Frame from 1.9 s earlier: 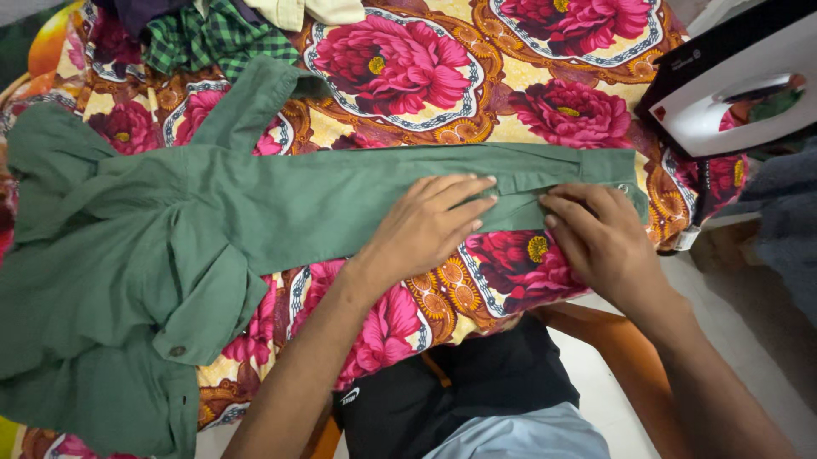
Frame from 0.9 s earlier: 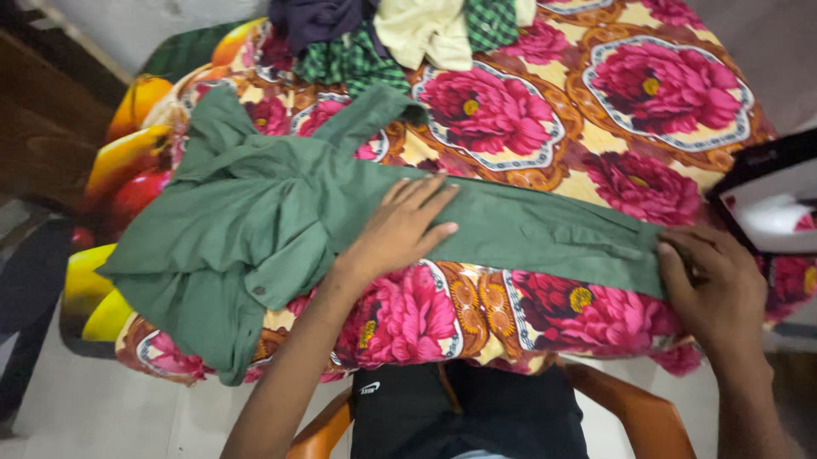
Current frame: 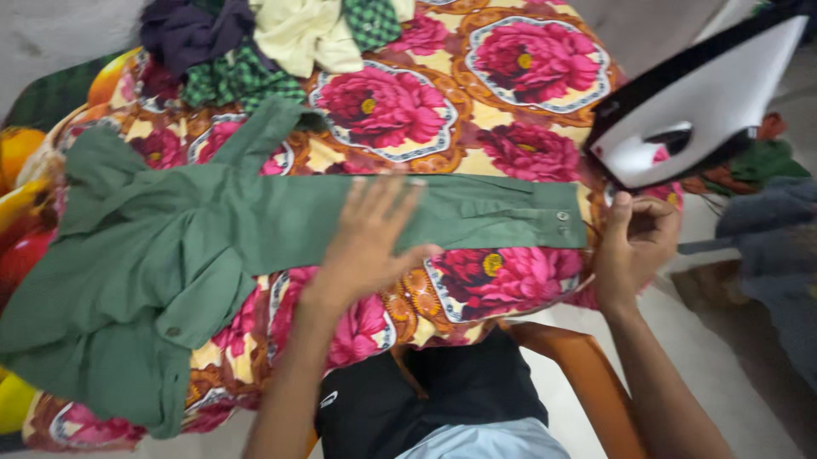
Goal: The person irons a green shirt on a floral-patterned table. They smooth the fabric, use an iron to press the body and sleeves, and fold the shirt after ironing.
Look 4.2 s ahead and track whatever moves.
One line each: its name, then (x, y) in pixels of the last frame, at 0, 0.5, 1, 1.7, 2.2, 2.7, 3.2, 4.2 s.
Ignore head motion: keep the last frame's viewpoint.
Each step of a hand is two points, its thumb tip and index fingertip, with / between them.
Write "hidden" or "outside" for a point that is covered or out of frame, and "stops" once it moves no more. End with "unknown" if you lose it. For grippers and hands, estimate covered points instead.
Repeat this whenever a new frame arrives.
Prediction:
green long-sleeved shirt: (223, 229) (223, 229) (223, 229) (223, 229) (223, 229) (223, 229) (223, 229) (273, 183)
black and white iron: (689, 108) (664, 102) (631, 180) (286, 269) (302, 222) (258, 273) (268, 245) (346, 250)
left hand: (438, 256)/(420, 184) (669, 247)/(644, 159) (646, 272)/(610, 218) (270, 237)/(278, 240) (289, 177)/(300, 194) (234, 234)/(248, 244) (259, 202)/(264, 221) (338, 257)/(324, 220)
right hand: (624, 198)/(633, 208) (623, 192)/(660, 165) (606, 267)/(631, 237) (532, 237)/(540, 210) (508, 235)/(522, 206) (411, 247)/(410, 201) (529, 245)/(530, 209) (603, 227)/(610, 221)

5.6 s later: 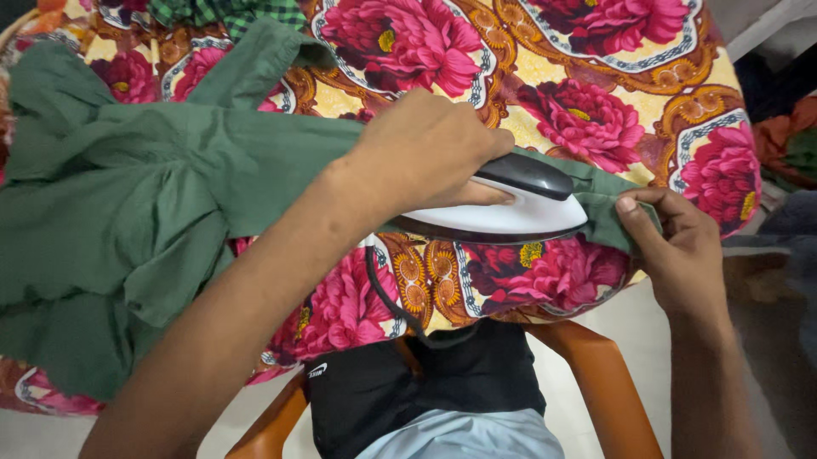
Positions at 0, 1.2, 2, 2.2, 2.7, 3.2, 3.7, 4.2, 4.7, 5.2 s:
green long-sleeved shirt: (217, 179) (175, 143) (190, 140) (219, 156) (220, 183) (170, 130) (207, 171) (231, 175) (180, 167) (180, 167)
black and white iron: (492, 204) (336, 190) (384, 142) (435, 133) (499, 144) (331, 177) (431, 133) (390, 166) (254, 197) (246, 192)
left hand: (503, 204)/(476, 156) (346, 188)/(310, 147) (393, 145)/(355, 103) (446, 142)/(410, 93) (524, 141)/(485, 93) (337, 176)/(303, 130) (450, 131)/(414, 91) (420, 140)/(380, 125) (254, 146)/(224, 160) (241, 111)/(258, 151)
right hand: (625, 206)/(619, 202) (629, 193)/(649, 178) (667, 151)/(676, 152) (667, 147)/(675, 153) (675, 148)/(682, 152) (676, 143)/(685, 146) (671, 136)/(675, 144) (674, 145)/(682, 142) (424, 186)/(435, 158) (418, 191)/(429, 163)

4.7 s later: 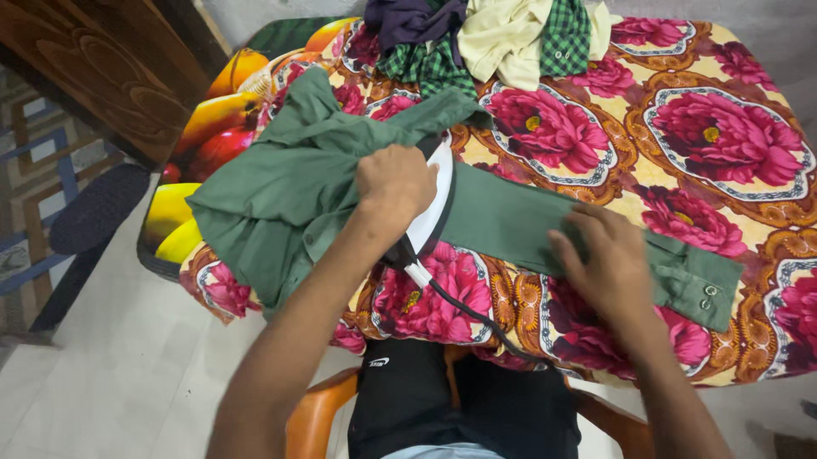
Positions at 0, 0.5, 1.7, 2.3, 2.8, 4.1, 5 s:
green long-sleeved shirt: (342, 179) (342, 179) (342, 179) (342, 179) (342, 179) (365, 166) (351, 211)
black and white iron: (421, 204) (425, 197) (719, 169) outside outside (787, 224) (787, 224)
left hand: (438, 170)/(408, 172) (451, 144)/(439, 174) (779, 187)/(751, 200) outside (804, 306)/(802, 243) (345, 198)/(344, 178) (232, 140)/(216, 111)
right hand: (556, 240)/(574, 222) (548, 243)/(564, 226) (785, 242)/(781, 233) (808, 290)/outside (785, 289)/outside (698, 316)/(702, 289) (780, 323)/(780, 312)

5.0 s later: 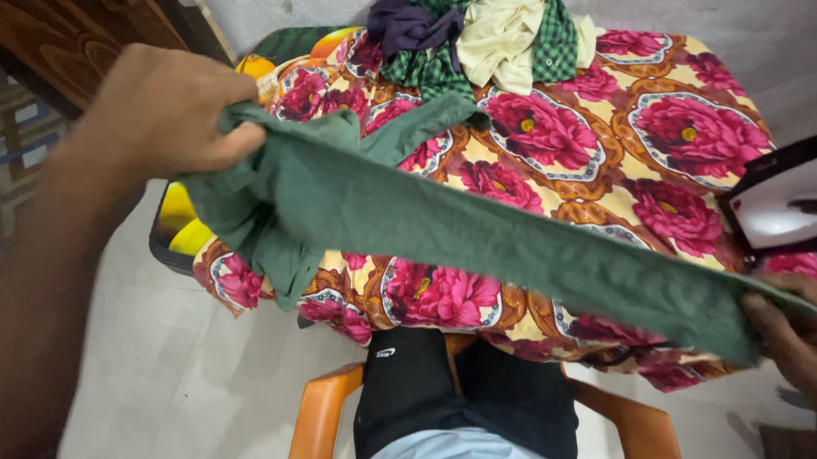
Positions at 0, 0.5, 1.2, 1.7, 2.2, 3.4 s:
green long-sleeved shirt: (357, 204) (380, 192) (420, 185) (384, 204) hidden (388, 197)
left hand: (253, 134)/(239, 108) (371, 131)/(362, 111) (393, 210)/(390, 172) (296, 208)/(313, 189) (420, 221)/(418, 188) (491, 274)/(504, 206)
right hand: (756, 301)/(756, 292) (716, 305)/(709, 312) (647, 298)/(670, 281) (655, 292)/(677, 270) unknown

